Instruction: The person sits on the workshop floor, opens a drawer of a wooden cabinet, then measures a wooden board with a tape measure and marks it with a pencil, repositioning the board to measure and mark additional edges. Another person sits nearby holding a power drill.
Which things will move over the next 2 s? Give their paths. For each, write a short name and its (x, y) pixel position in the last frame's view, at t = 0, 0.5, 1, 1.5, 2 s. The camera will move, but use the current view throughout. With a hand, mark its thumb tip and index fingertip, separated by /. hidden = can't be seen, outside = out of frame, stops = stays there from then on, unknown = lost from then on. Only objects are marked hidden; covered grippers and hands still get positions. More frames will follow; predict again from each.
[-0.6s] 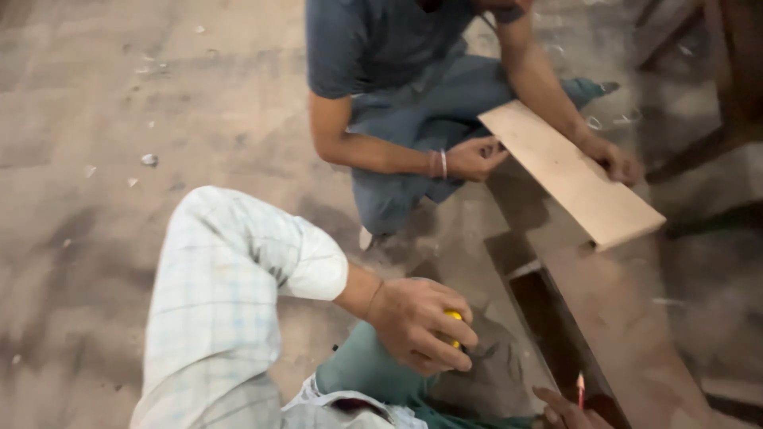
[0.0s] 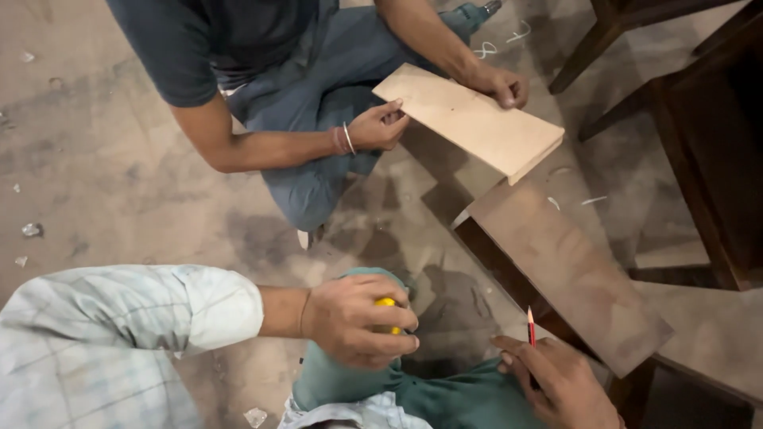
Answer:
yellow tape measure: (385, 315) (383, 313) (384, 312) (385, 311) (419, 315)
red pencil: (532, 334) (532, 334) (534, 335) (539, 338) (549, 411)
left hand: (395, 349)/(411, 346) (389, 347)/(409, 342) (391, 345)/(411, 341) (391, 342)/(411, 338) (413, 354)/(428, 340)
right hand: (513, 363)/(498, 338) (513, 364)/(500, 335) (518, 368)/(501, 335) (517, 369)/(505, 336) outside/(525, 420)

